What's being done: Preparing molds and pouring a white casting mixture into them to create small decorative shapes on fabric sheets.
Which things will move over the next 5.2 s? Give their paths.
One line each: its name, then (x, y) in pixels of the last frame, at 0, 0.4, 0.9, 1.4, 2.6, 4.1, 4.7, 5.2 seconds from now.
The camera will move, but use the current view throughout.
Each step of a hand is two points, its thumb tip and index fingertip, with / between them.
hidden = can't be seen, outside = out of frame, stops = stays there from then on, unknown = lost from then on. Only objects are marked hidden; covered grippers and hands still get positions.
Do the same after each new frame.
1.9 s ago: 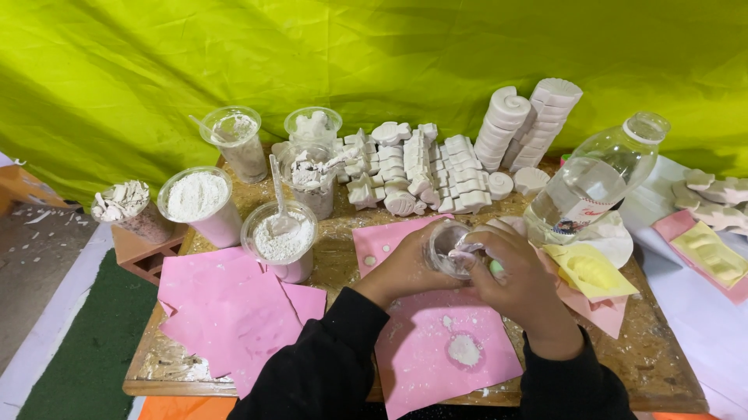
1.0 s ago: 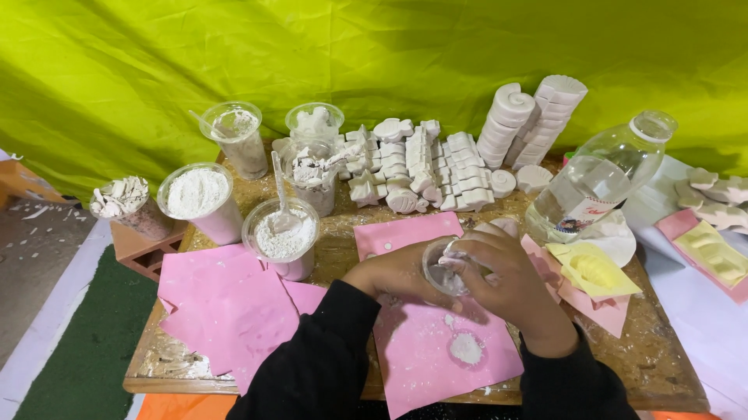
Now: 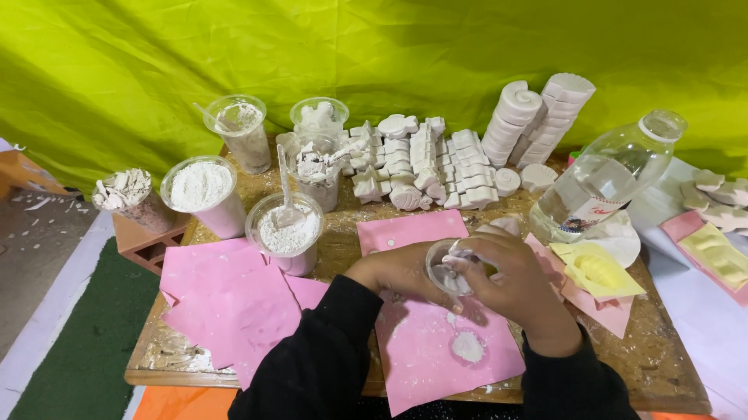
clear plastic mixing cup: (451, 267) (454, 267) (450, 267) (449, 269) (449, 270) (455, 250) (458, 259) (456, 258)
clear plastic stirring spoon: (455, 255) (470, 253) (451, 256) (448, 258) (450, 257) (469, 242) stops
left hand: (464, 331)/(487, 277) (460, 320)/(480, 266) (463, 325)/(485, 269) (462, 328)/(488, 270) (461, 329)/(486, 276) (471, 297)/(478, 235) (463, 308)/(483, 249) (466, 305)/(480, 245)
right hand: (452, 259)/(457, 253) (462, 260)/(468, 251) (446, 261)/(449, 258) (449, 266)/(445, 261) (450, 263)/(449, 260) (469, 247)/(476, 240) (477, 244)/(481, 238) (473, 251)/(479, 242)

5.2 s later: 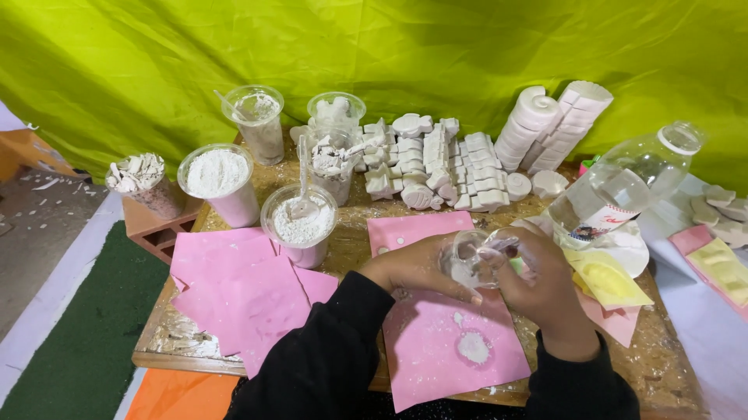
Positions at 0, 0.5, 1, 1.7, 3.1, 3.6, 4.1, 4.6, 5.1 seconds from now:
clear plastic mixing cup: (469, 259) (474, 260) (471, 259) (471, 256) (466, 236) (470, 236) (476, 244) stops
clear plastic stirring spoon: (487, 247) (491, 247) (484, 251) (489, 252) (493, 228) (501, 226) (507, 243) (499, 243) (496, 244)
clear plastic water bottle: (619, 188) (619, 188) (619, 188) (619, 188) (619, 188) (621, 191) (570, 195) (555, 203) (557, 202)
left hand: (477, 306)/(493, 248) (479, 307)/(496, 246) (474, 304)/(490, 245) (478, 298)/(488, 238) (483, 275)/(486, 226) (489, 273)/(475, 209) (493, 289)/(490, 228) stops
right hand: (486, 254)/(493, 245) (490, 248)/(498, 239) (480, 257)/(488, 250) (496, 260)/(503, 261) (598, 197)/(670, 211) (565, 199)/(652, 191) (533, 207)/(600, 179) (535, 210)/(586, 190) (534, 212)/(588, 192)

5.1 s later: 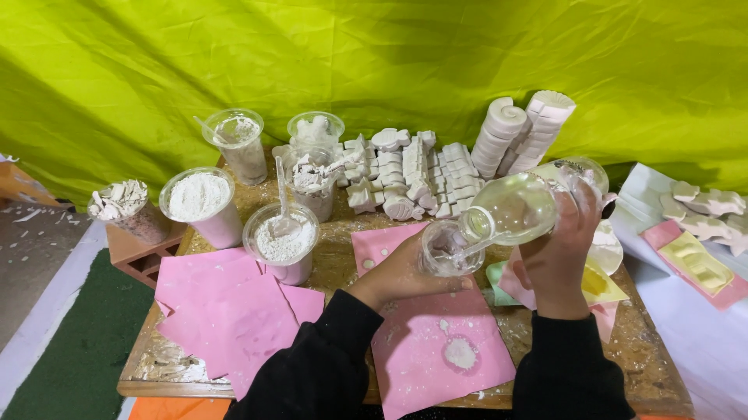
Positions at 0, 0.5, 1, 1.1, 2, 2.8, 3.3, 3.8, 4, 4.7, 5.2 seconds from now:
clear plastic mixing cup: (450, 249) (448, 248) (451, 249) (451, 249) (448, 246) (450, 260) (446, 261) (446, 264) (450, 265) (450, 267) (446, 269)
clear plastic stirring spoon: (473, 249) (473, 249) (481, 250) (479, 252) (479, 246) (470, 250) (460, 254) (453, 254) (468, 251) (474, 247) (454, 256)
clear plastic water bottle: (529, 205) (527, 204) (551, 185) (560, 184) (575, 191) stops
left hand: (473, 289)/(469, 230) (469, 285)/(470, 227) (469, 291)/(465, 231) (468, 294)/(463, 234) (465, 282)/(467, 237) (459, 303)/(467, 256) (459, 301)/(468, 254) (463, 308)/(471, 255) (461, 308)/(469, 256) (461, 313)/(471, 254) (460, 314)/(474, 262)
right hand: (510, 216)/(558, 194) (505, 221)/(555, 190) (516, 210)/(588, 172) (520, 211)/(601, 170) (483, 251)/(482, 223) (474, 257)/(474, 260) (456, 258)/(462, 257) (448, 258)/(448, 261) (462, 254)/(467, 250) (471, 249)/(475, 252) (450, 264)/(446, 266)

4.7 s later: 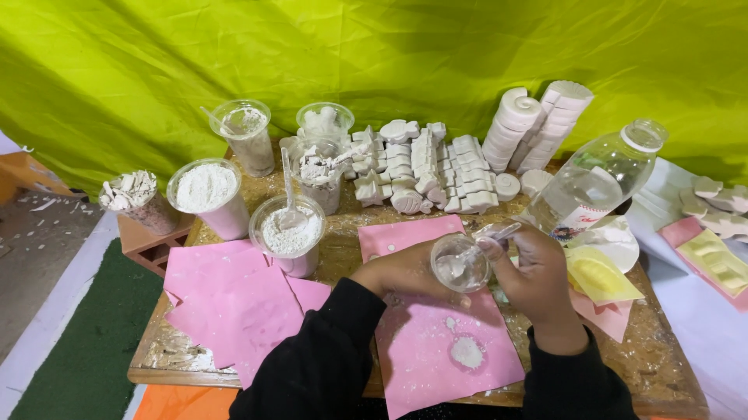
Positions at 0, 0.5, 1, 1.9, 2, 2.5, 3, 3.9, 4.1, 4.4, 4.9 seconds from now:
clear plastic stirring spoon: (484, 243) (464, 251) (457, 256) (469, 246) (467, 247) stops
left hand: (470, 310)/(481, 250) (469, 311)/(484, 258) (472, 320)/(491, 266) (471, 318)/(486, 268) (467, 318)/(482, 269) (465, 322)/(483, 266) (468, 326)/(485, 265) (458, 304)/(472, 255) (469, 314)/(479, 256) (468, 314)/(479, 258) (472, 320)/(492, 260)
right hand: (481, 245)/(486, 248) (459, 259)/(455, 261) (459, 262)/(455, 271) (459, 255)/(473, 264) (459, 256)/(471, 269) (454, 257)/(462, 256) (459, 261)/(457, 255) (458, 258)/(461, 249) (457, 260)/(458, 253) (463, 255)/(463, 250) (466, 257)/(463, 251)

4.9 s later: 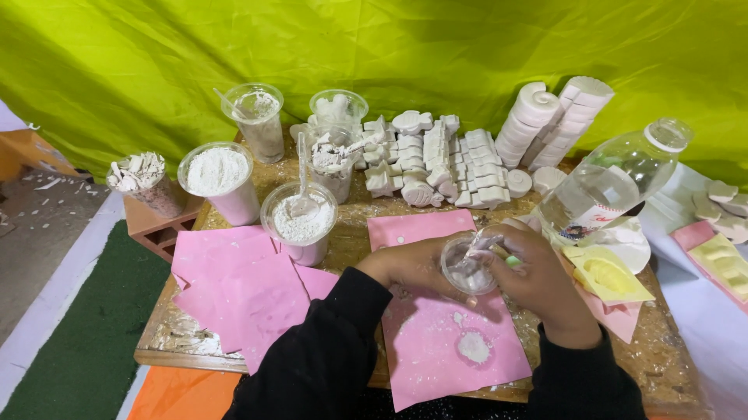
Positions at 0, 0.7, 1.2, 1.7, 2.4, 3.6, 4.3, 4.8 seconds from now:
clear plastic mixing cup: (470, 264) (473, 249) (475, 252) (474, 251) (470, 245) (471, 246) (472, 260) (473, 267)
clear plastic stirring spoon: (476, 247) (483, 243) (490, 241) (483, 245) (490, 244) (495, 236) (476, 243) (481, 245)
left hand: (482, 316)/(503, 257) (490, 293)/(494, 227) (488, 295)/(494, 227) (479, 293)/(490, 229) (483, 286)/(486, 222) (481, 291)/(489, 234) (478, 312)/(491, 249) (477, 321)/(499, 260)
right hand: (476, 253)/(473, 246) (481, 246)/(481, 237) (494, 241)/(499, 237) (485, 253)/(492, 248) (493, 242)/(504, 238) (486, 245)/(497, 243) (472, 248)/(472, 253) (471, 253)/(478, 258)

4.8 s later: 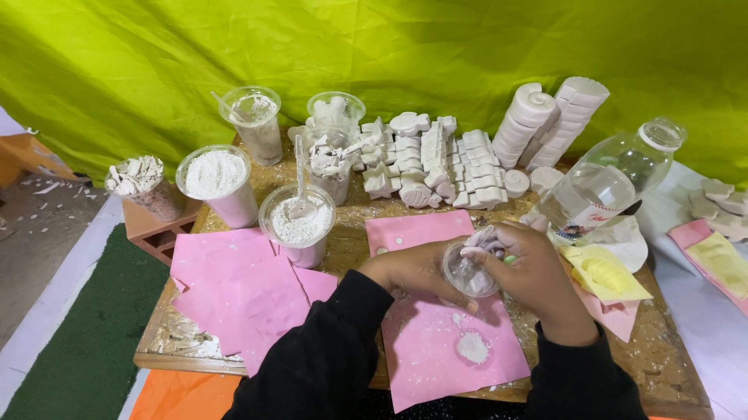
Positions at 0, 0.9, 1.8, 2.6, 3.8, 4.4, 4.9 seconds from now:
clear plastic mixing cup: (471, 267) (469, 253) (466, 237) (467, 240) (462, 229) (475, 237) (477, 233)
clear plastic stirring spoon: (479, 245) (491, 243) (496, 228) (487, 235) (490, 223) (504, 231) (507, 226)
clear plastic powder spoon: (300, 183) (300, 183) (300, 183) (300, 183) (300, 183) (300, 177) (327, 207)
left hand: (476, 321)/(497, 260) (474, 299)/(486, 234) (481, 275)/(484, 211) (482, 278)/(485, 214) (478, 260)/(477, 211) (471, 259)/(471, 214) (408, 294)/(412, 255)
right hand: (469, 253)/(476, 258) (496, 243)/(499, 237) (528, 208)/(539, 204) (483, 243)/(490, 237) (524, 226)/(564, 196) (291, 202)/(306, 174) (320, 206)/(323, 213)

